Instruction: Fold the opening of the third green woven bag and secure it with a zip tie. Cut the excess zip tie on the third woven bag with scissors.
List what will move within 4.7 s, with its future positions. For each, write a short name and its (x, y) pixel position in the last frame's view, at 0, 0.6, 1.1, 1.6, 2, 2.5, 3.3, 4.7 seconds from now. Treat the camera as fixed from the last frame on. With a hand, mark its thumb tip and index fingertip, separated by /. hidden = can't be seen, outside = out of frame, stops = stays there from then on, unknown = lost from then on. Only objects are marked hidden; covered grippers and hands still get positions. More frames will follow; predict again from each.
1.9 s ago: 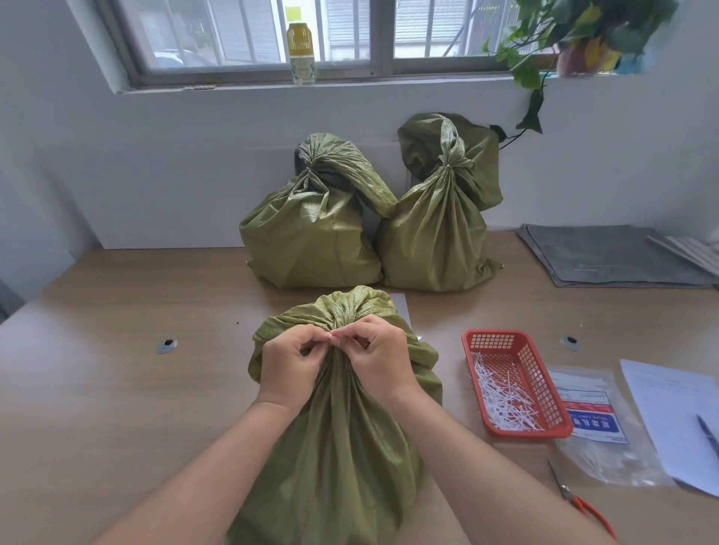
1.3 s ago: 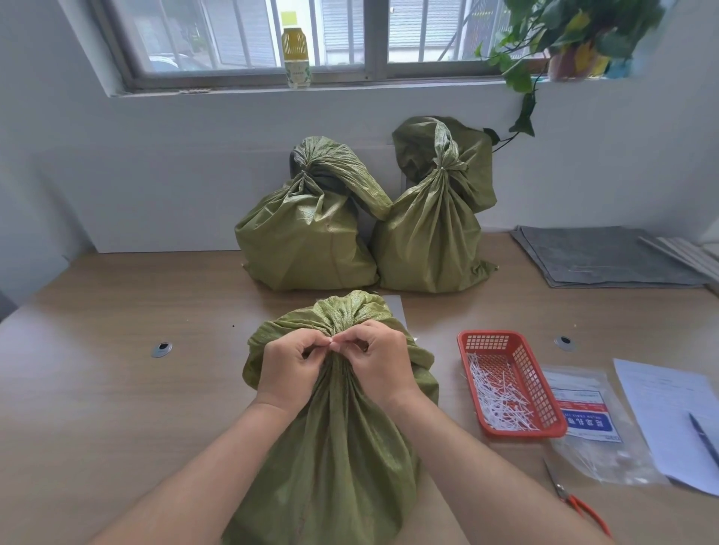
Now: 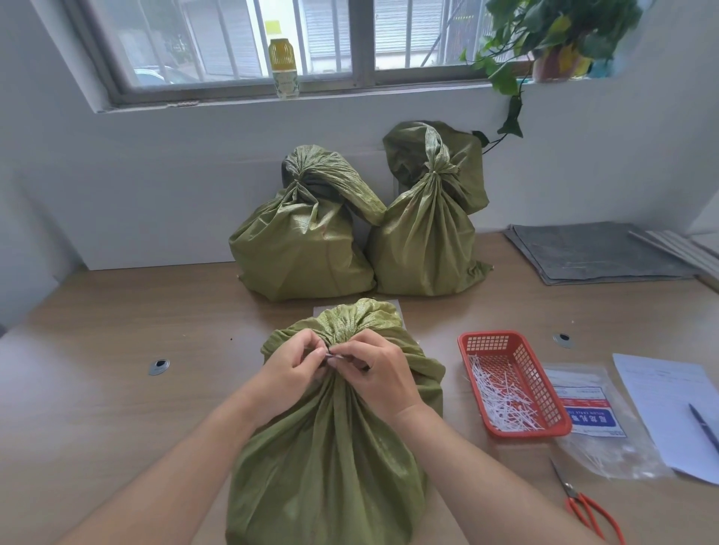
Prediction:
left hand: (328, 347)/(324, 358) (329, 343)/(318, 363) (322, 336)/(311, 366) (330, 342)/(318, 367) (321, 351)/(312, 376) (306, 335)/(301, 352) (306, 380)/(326, 361) (559, 504)/(561, 494)
right hand: (333, 356)/(332, 351) (334, 347)/(336, 349) (338, 349)/(343, 346) (338, 352)/(347, 352) (335, 359)/(343, 362) (354, 335)/(346, 331) (413, 387)/(388, 385) (612, 532)/(608, 525)

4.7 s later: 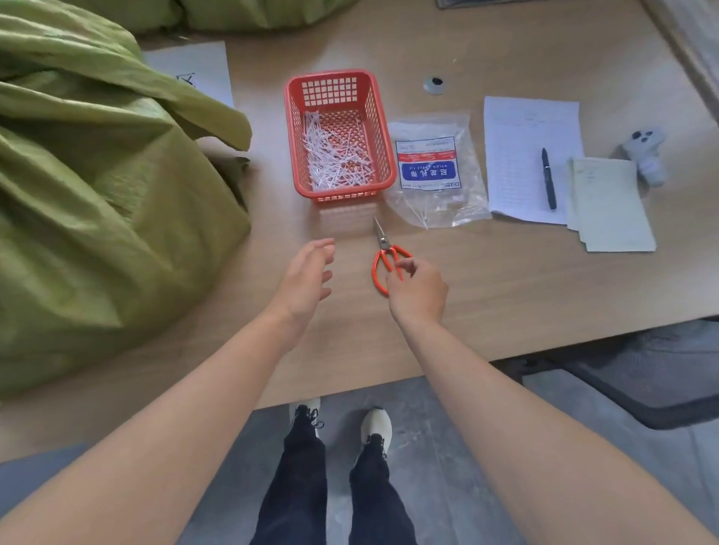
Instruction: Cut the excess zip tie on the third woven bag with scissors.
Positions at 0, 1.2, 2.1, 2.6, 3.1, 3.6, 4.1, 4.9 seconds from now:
orange-handled scissors: (388, 254) (377, 191) outside outside outside (12, 67) (12, 67) (7, 62)
left hand: (325, 249)/(336, 241) (315, 163)/(330, 169) unknown
right hand: (394, 271)/(395, 266) (359, 218)/(380, 207) outside outside outside outside outside outside

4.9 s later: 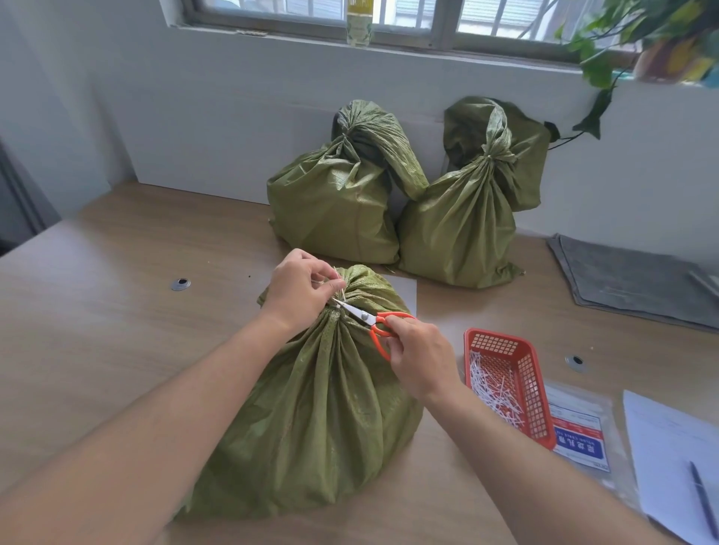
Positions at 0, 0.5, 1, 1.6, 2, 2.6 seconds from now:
white zip tie: (342, 288) (362, 283) (451, 327) (517, 370) hidden hidden
orange-handled scissors: (376, 323) (412, 317) (495, 362) (571, 428) (574, 464) (542, 517)
left hand: (343, 281)/(338, 280) (361, 273)/(355, 280) (456, 327)/(459, 327) (529, 380)/(533, 384) (512, 393)/(519, 396) (510, 406)/(517, 401)
right hand: (389, 335)/(384, 326) (406, 322)/(405, 328) (491, 364)/(493, 367) (562, 432)/(565, 433) (564, 473)/(569, 477) (536, 528)/(549, 538)

